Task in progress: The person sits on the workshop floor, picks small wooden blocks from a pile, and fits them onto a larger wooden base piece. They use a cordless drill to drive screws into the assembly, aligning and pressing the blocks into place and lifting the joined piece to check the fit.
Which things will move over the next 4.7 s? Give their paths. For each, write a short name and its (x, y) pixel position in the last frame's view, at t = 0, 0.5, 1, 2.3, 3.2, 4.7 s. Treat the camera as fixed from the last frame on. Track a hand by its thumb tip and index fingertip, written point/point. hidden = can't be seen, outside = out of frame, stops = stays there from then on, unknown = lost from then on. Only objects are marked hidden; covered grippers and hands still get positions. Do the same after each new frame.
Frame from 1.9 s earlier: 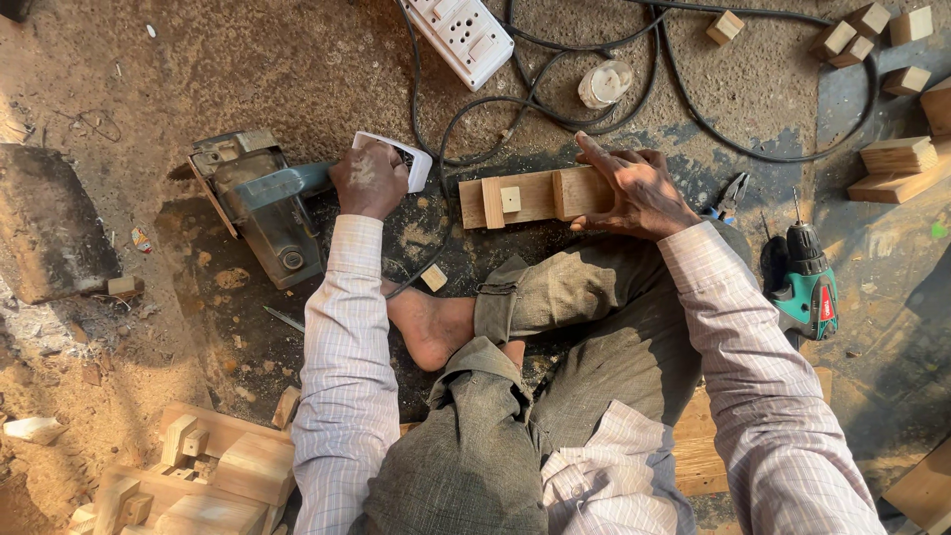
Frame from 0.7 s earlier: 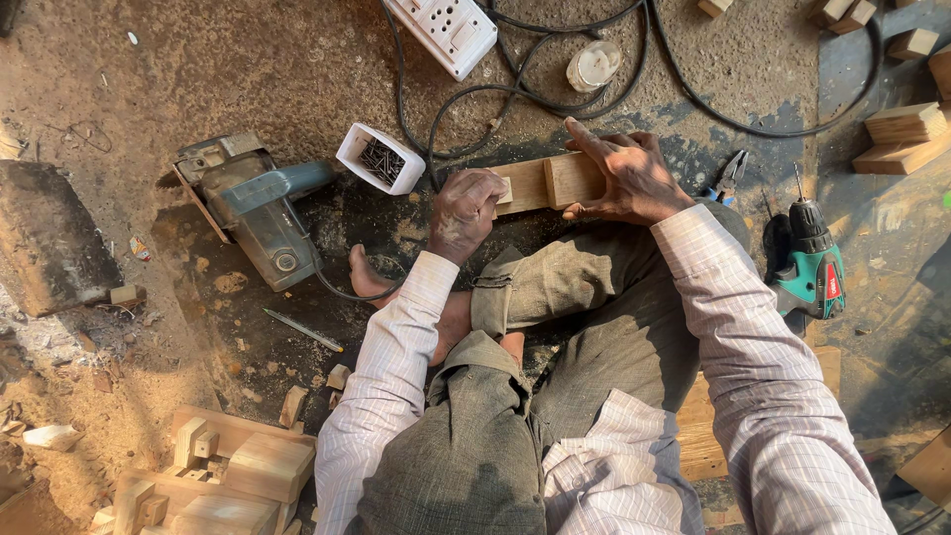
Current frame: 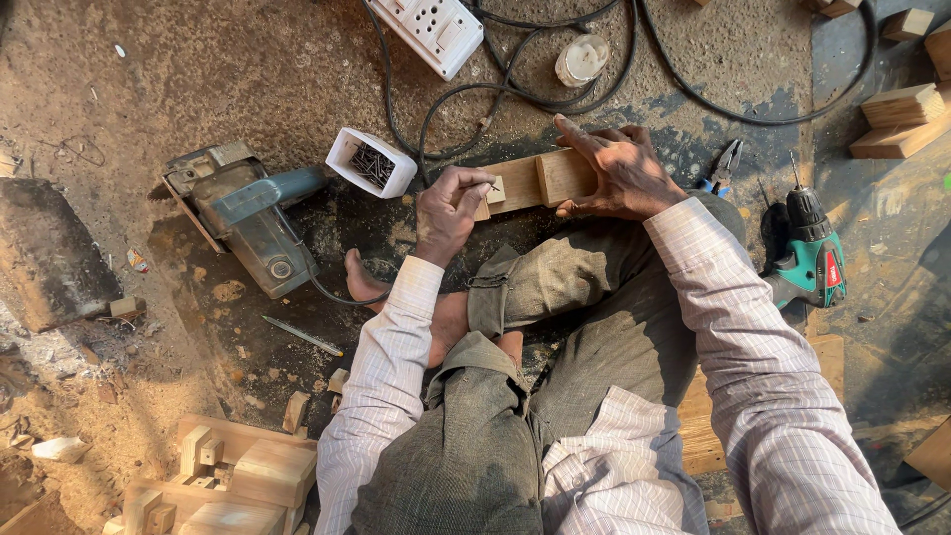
wooden base assembly with small square block: (532, 181) (533, 182) (532, 181) (550, 174) (523, 163) (489, 192)
left hand: (491, 180)/(490, 173) (489, 183)/(491, 178) (489, 193)/(498, 184) (489, 218)/(482, 141) (468, 187)/(435, 116) (514, 171)/(489, 140)
right hand: (552, 223)/(552, 107) (552, 224)/(550, 107) (550, 223)/(549, 105) (497, 189)/(462, 113) (564, 201)/(539, 90) (555, 163)/(583, 66)

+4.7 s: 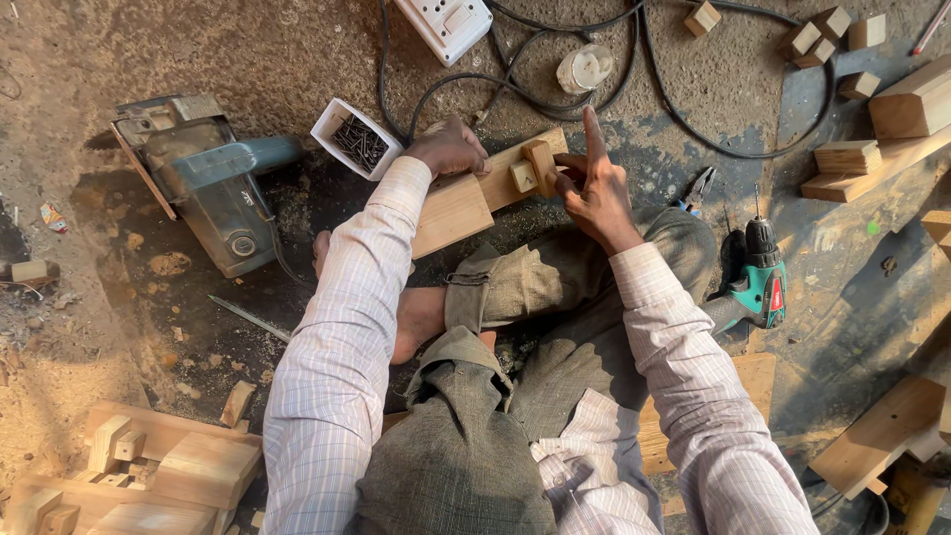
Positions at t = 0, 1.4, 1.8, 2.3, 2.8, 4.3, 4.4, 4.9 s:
left hand: (506, 173)/(481, 139) (521, 182)/(509, 160) (521, 183)/(509, 163) (521, 184)/(509, 162) (521, 185)/(510, 163) (521, 202)/(507, 170) (521, 201)/(510, 167) (502, 201)/(486, 172)
right hand: (549, 171)/(591, 80) (547, 161)/(590, 87) (553, 168)/(593, 98) (551, 167)/(590, 97) (548, 166)/(591, 96) (615, 229)/(666, 189) (620, 222)/(665, 179) (573, 347)/(605, 304)

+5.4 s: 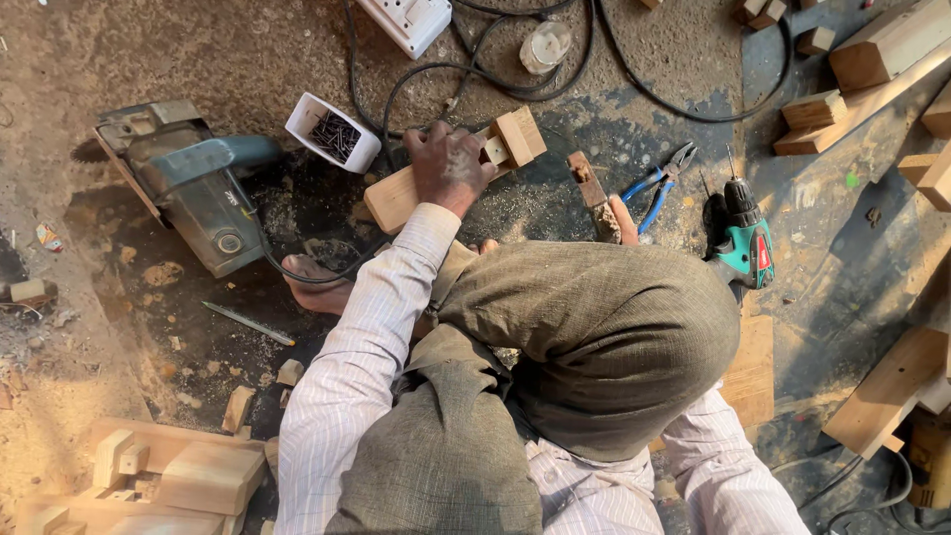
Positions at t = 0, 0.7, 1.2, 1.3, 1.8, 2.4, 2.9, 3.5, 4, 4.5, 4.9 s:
hammer with wooden handle: (597, 205) (546, 166) (541, 166) (535, 169) (557, 168) (552, 168) (536, 163) (531, 160) (527, 168) (546, 165) (526, 168)
right hand: (580, 237)/(611, 189) (541, 192)/(571, 142) (537, 190)/(570, 141) (532, 201)/(557, 150) (544, 186)/(576, 138) (530, 187)/(567, 135) (525, 187)/(554, 138) (524, 190)/(550, 140) (526, 192)/(552, 142) (528, 183)/(561, 130) (520, 196)/(542, 142)

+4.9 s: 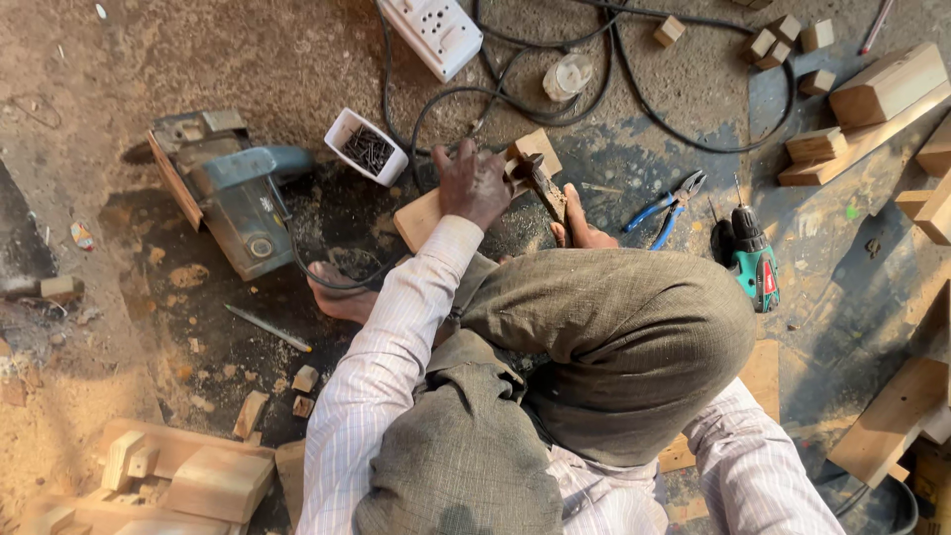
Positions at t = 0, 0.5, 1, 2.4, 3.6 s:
wooden base assembly with small square block: (478, 189) (478, 188) (477, 188) (480, 191) (321, 301)
hammer with wooden handle: (547, 190) (553, 189) (560, 184) (612, 213) hidden
left hand: (515, 177)/(503, 162) (523, 184)/(501, 169) (518, 184)/(498, 170) (492, 231)/(472, 153) (350, 329)/(237, 309)
right hand: (541, 216)/(564, 166) (549, 210)/(572, 166) (544, 206)/(572, 159) (643, 270)/(655, 243) (791, 264)/(842, 236)

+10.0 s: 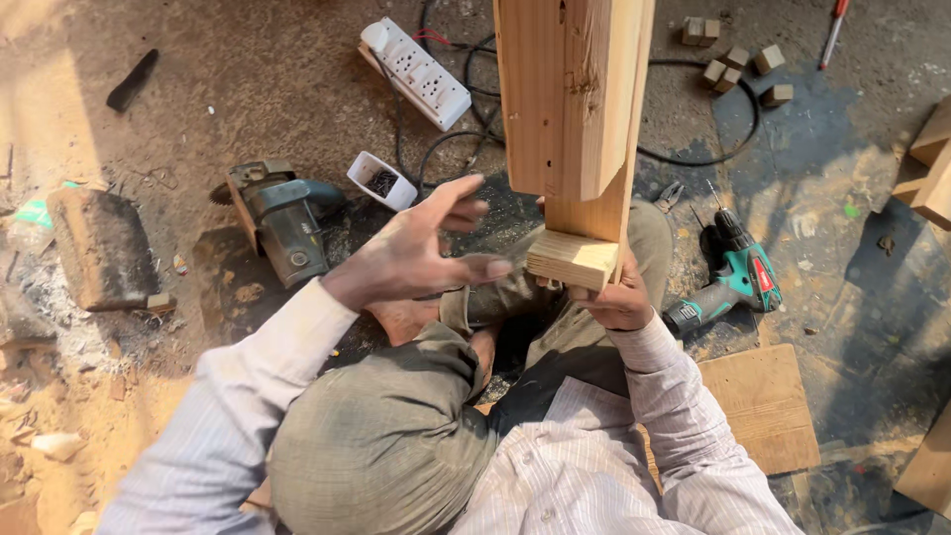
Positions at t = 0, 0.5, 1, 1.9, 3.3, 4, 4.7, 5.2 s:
wooden base assembly with thick beveled block: (576, 119) (487, 121) (507, 163) (510, 179) (493, 149) (493, 149) (509, 184) (510, 188)
small wooden cube: (768, 59) (768, 59) (768, 59) (768, 59) (545, 202) (500, 215) (484, 232) (479, 237)
left hand: (493, 275)/(473, 181) (540, 211)/(513, 163) (487, 226)/(473, 170) (482, 213)/(483, 161) (517, 189)/(506, 127) (487, 191)/(470, 154) (478, 223)/(469, 193) (478, 226)/(463, 192)
right hand: (600, 296)/(586, 209) (500, 251)/(503, 202) (577, 179)/(640, 128) (693, 90)/(750, 46) (527, 180)/(576, 110) (531, 180)/(555, 134) (718, 272)/(800, 277) (696, 267)/(789, 275)

